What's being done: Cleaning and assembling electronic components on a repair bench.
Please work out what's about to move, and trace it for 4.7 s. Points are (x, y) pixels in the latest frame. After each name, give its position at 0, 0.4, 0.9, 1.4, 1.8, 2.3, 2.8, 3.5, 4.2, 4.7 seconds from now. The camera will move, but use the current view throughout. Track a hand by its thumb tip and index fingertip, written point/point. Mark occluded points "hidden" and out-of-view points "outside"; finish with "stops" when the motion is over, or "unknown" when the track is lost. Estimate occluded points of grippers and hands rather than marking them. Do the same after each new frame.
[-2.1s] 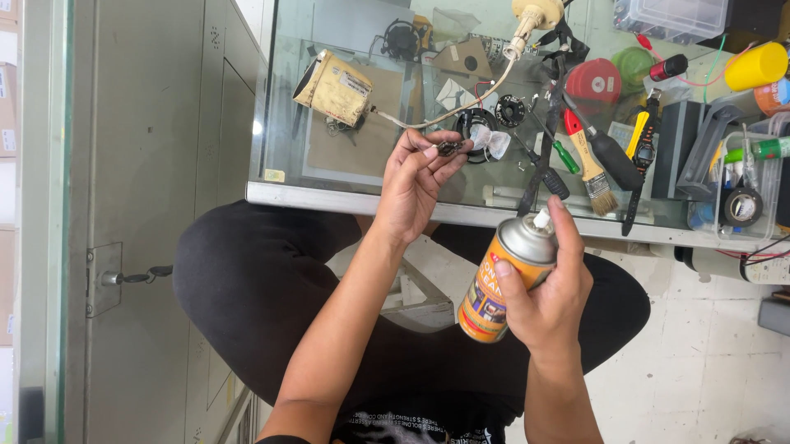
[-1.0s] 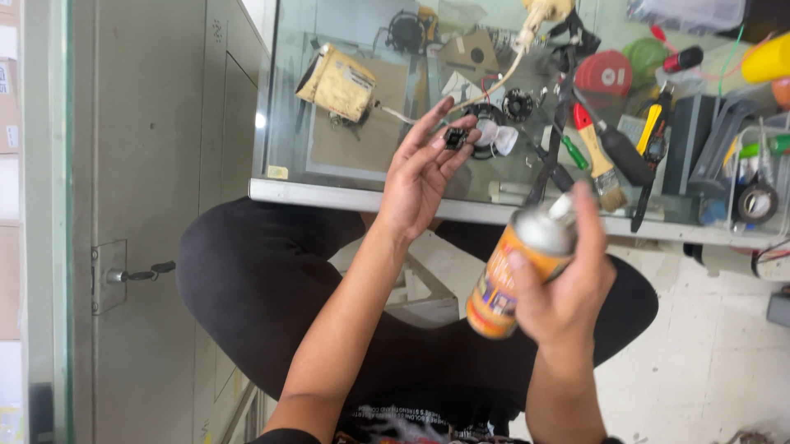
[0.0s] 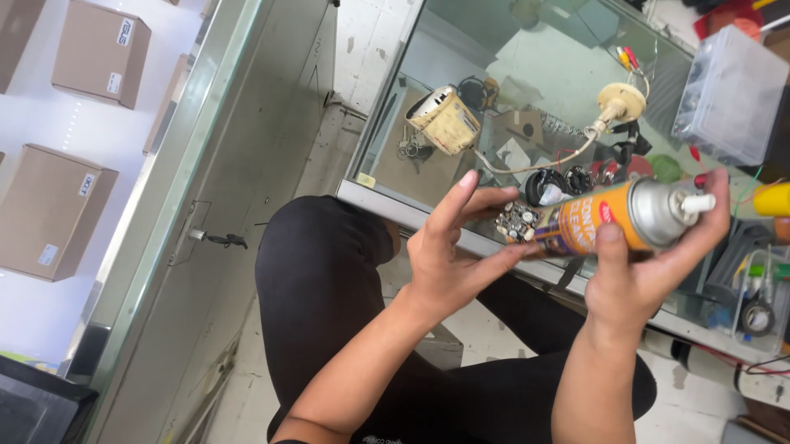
orange contact cleaner spray can: (617, 218) (557, 107) (551, 94) stops
small square circuit board: (517, 222) (512, 245) (509, 248) (510, 251) (521, 254) (525, 255) (524, 257) (587, 232) (556, 265) (556, 268)
left hand: (532, 250)/(469, 179) (505, 265)/(412, 197) (494, 258)/(396, 186) (502, 254)/(404, 184) (497, 252)/(482, 222) (512, 259)/(504, 236) (515, 256)/(450, 213) (516, 248)/(495, 225) (550, 255)/(539, 212) (545, 252)/(541, 211)
right hand: (614, 227)/(718, 178) (555, 99)/(648, 50) (546, 83)/(632, 41) (573, 115)/(664, 76) (574, 221)/(606, 192) (576, 273)/(604, 246) (499, 268)/(562, 232) (606, 223)/(577, 199) (575, 259)/(552, 233) (575, 262)/(547, 233)

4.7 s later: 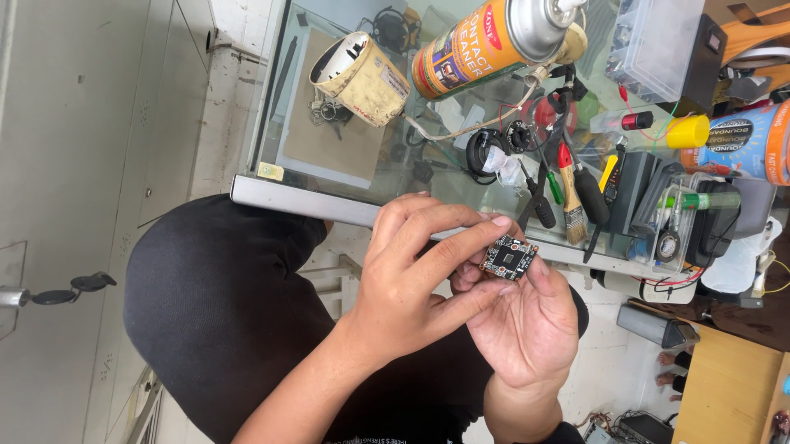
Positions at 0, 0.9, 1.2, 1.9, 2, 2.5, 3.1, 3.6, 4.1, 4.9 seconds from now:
orange contact cleaner spray can: (484, 44) (484, 44) (484, 44) (484, 44) (484, 44) (484, 44) (487, 52) (526, 278) (598, 346) (547, 325)
small square circuit board: (510, 258) (525, 419) (460, 219) (479, 211) (486, 208) (479, 217) stops
black lens module with red wire: (422, 170) (422, 170) (428, 164) (441, 149) (450, 158) (432, 157) (448, 173) (439, 163) (423, 168) (443, 185)
left hand: (512, 277)/(502, 225) (473, 204)/(462, 175) (495, 149)/(497, 125) (493, 157)/(494, 159) (499, 167)/(501, 169) (498, 196)/(463, 173) (467, 212)/(430, 200) (452, 197)/(437, 181) (457, 193)/(454, 174) (477, 204)/(488, 190)
right hand: (536, 264)/(502, 229) (602, 401)/(565, 359) (483, 228)/(515, 199) (532, 217)/(553, 199) (534, 216)/(555, 197) (556, 144)/(605, 107) (492, 42)/(601, 5) (541, 287)/(604, 207) (610, 354)/(686, 307) (539, 332)/(608, 280)

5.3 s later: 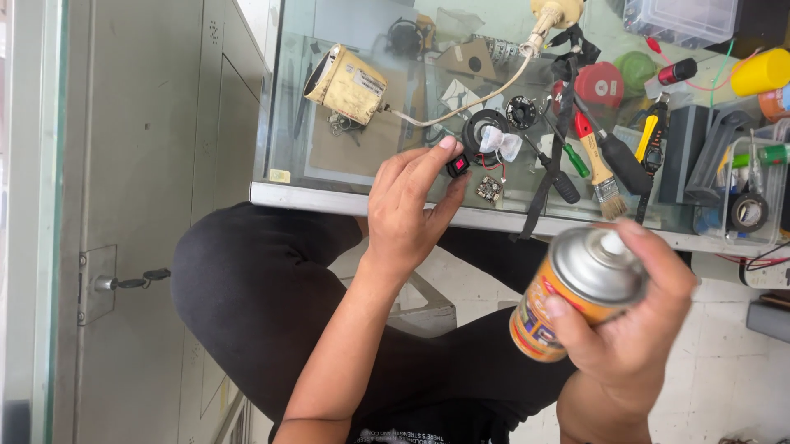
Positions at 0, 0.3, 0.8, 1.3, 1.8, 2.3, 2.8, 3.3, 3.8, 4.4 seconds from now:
orange contact cleaner spray can: (573, 294) (551, 299) (590, 325) (524, 298) (526, 323) (571, 105) (493, 26) (502, 30) outside outside
black lens module with red wire: (458, 164) (460, 162) (457, 164) (437, 150) (426, 152) (409, 158) (387, 162) (387, 180) (342, 211) (210, 267)
left hand: (458, 166)/(447, 145) (461, 165)/(448, 144) (462, 171)/(428, 139) (426, 161)/(419, 135) (412, 156)/(417, 138) (393, 159)/(398, 161) (371, 170)/(376, 177) (371, 188)/(371, 191) (329, 229)/(324, 219) (203, 299)/(209, 223)
right hand: (557, 295)/(636, 231) (535, 304)/(585, 235) (587, 344)/(671, 270) (516, 302)/(569, 235) (531, 338)/(587, 259) (578, 93)/(711, 18) (466, 6)/outside (458, 42)/outside outside outside

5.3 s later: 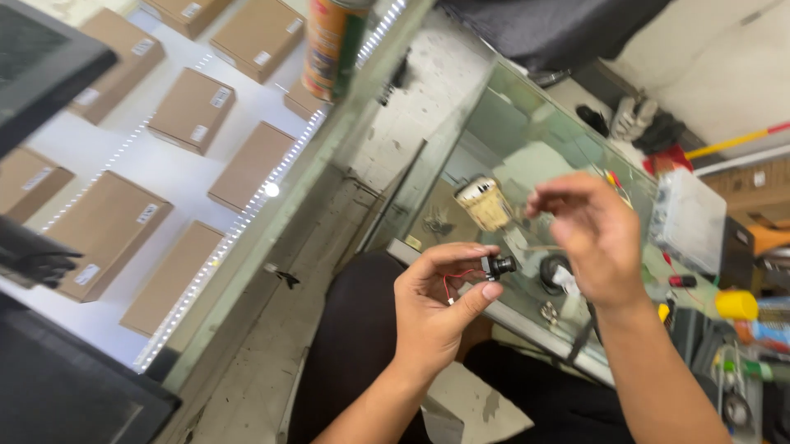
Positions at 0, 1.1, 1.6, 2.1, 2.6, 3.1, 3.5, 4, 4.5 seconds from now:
black lens module with red wire: (497, 265) (594, 333) (553, 282) (559, 289) stops
cream camera housing with cable: (484, 203) (484, 203) (484, 203) (484, 203) (484, 204) (524, 184) (523, 185) (583, 240) (574, 216)
left hand: (496, 285)/(480, 257) (577, 337)/(593, 321) (542, 289)/(546, 276) (563, 261)/(569, 232) (481, 220)/(506, 181) (525, 212)/(538, 162) (530, 212)/(540, 166) (579, 261)/(615, 227) (555, 229)/(604, 204)
right hand: (544, 216)/(535, 188) (587, 339)/(593, 317) (621, 291)/(621, 283) (615, 290)/(619, 278) (611, 288)/(614, 276) (595, 297)/(599, 283) (606, 289)/(609, 278) (589, 280)/(608, 261) (663, 272)/(670, 263)

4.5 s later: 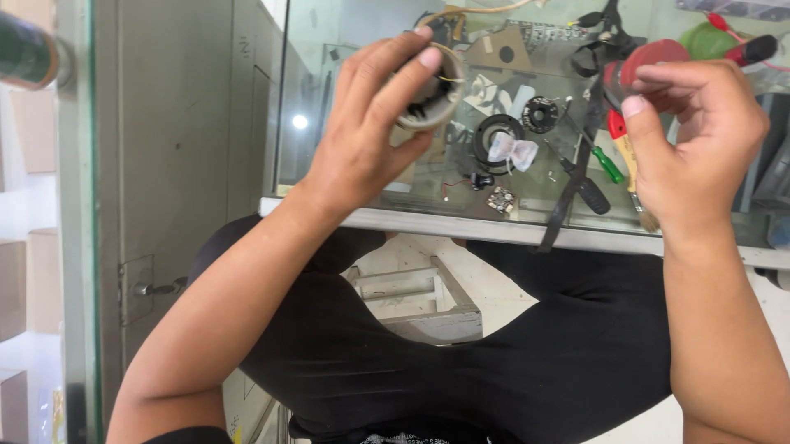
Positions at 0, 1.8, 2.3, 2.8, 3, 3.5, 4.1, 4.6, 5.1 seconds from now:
small square circuit board: (501, 200) (501, 200) (501, 200) (501, 200) (501, 200) (506, 201) (506, 201) (511, 179) (510, 183)
black lens module with red wire: (481, 181) (481, 181) (483, 183) (578, 141) (595, 134) (605, 134) (593, 137) (554, 169) (534, 176)
cream camera housing with cable: (426, 84) hidden (397, 71) (375, 62) (365, 58) stops
right hand: (633, 96)/(642, 76) (539, 155)/(532, 146) (479, 194)/(483, 175) (582, 143)/(583, 123) (604, 134)/(596, 116) (618, 139)/(614, 117) (605, 153)/(599, 116) (541, 192)/(551, 161) (525, 190)/(536, 169)

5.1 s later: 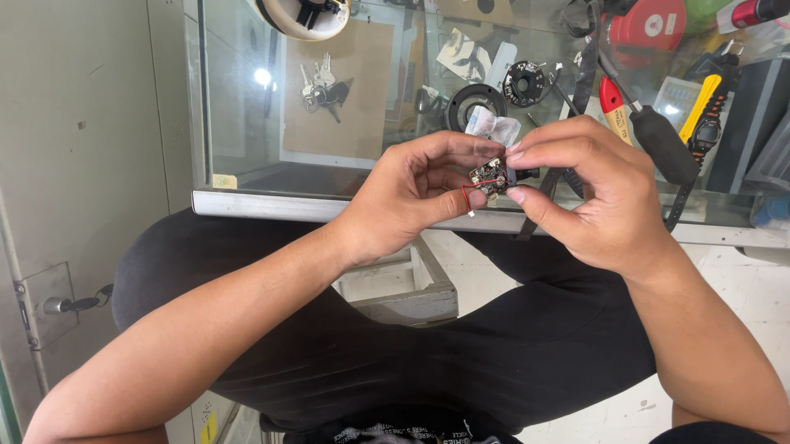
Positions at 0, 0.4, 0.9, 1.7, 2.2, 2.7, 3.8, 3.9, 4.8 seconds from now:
small square circuit board: (489, 176) (492, 179) (498, 189) (486, 188) (491, 210) (499, 223) (477, 208) (476, 209) (474, 195)
black lens module with red wire: (518, 174) (537, 174) (524, 194) (532, 193) (548, 230) (556, 246) (498, 219) (497, 219) (487, 199)
left hand: (482, 198)/(499, 149) (485, 205)/(500, 153) (486, 215)/(505, 162) (479, 202)/(488, 155) (496, 228)/(483, 163) (501, 251)/(477, 150) (478, 225)/(458, 156) (478, 226)/(464, 159) (474, 215)/(451, 130)
right hand: (507, 185)/(520, 162) (524, 196)/(545, 153) (510, 208)/(534, 175) (520, 214)/(551, 165) (527, 242)/(573, 199) (531, 261)/(583, 219) (481, 231)/(520, 209) (480, 230)/(518, 208) (486, 220)/(507, 187)

